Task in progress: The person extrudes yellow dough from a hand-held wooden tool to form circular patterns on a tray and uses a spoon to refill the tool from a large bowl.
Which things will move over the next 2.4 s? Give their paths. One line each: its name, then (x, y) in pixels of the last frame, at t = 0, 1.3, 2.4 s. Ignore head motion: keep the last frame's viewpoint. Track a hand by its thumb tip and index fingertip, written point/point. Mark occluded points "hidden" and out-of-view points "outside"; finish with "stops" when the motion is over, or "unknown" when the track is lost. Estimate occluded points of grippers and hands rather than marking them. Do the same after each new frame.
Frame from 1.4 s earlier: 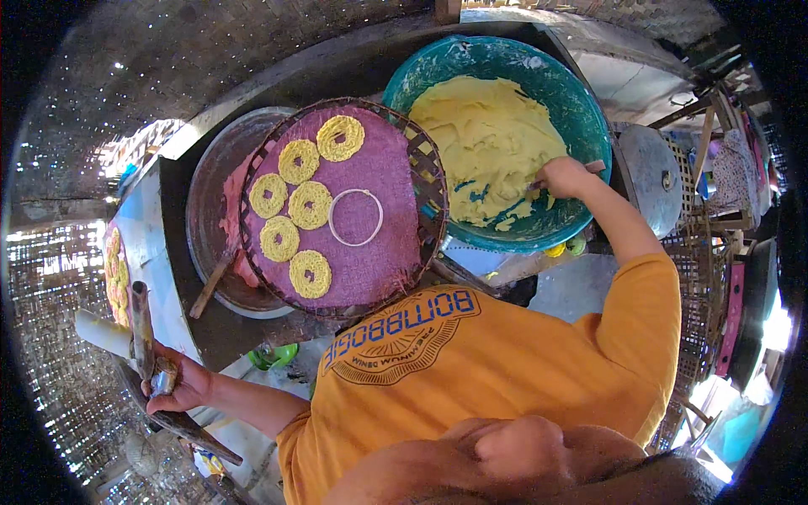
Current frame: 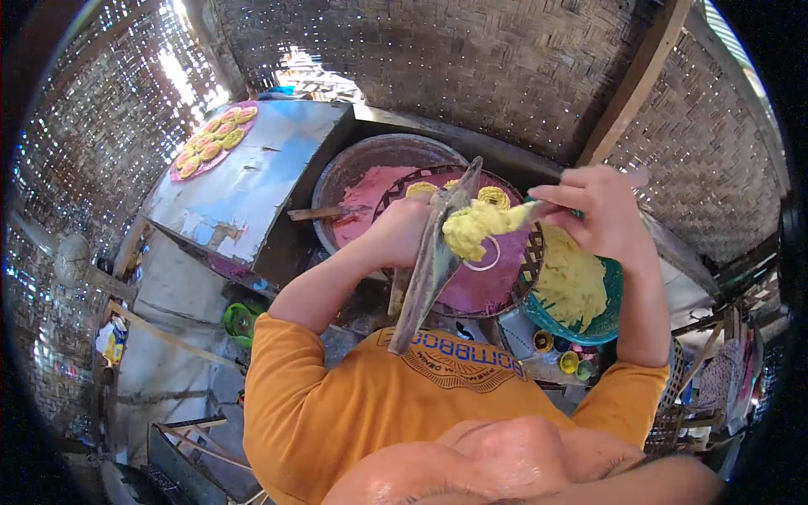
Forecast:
wooden dough press: (433, 252) (398, 228) (425, 242)
flat wooden spoon for yellow dough: (535, 210) (521, 205) (511, 233)
left hand: (447, 244)/(449, 221) (426, 217)/(429, 195) (431, 233)/(427, 217)
right hand: (554, 220)/(541, 199) (546, 230)/(553, 211) (477, 245)/(484, 234)

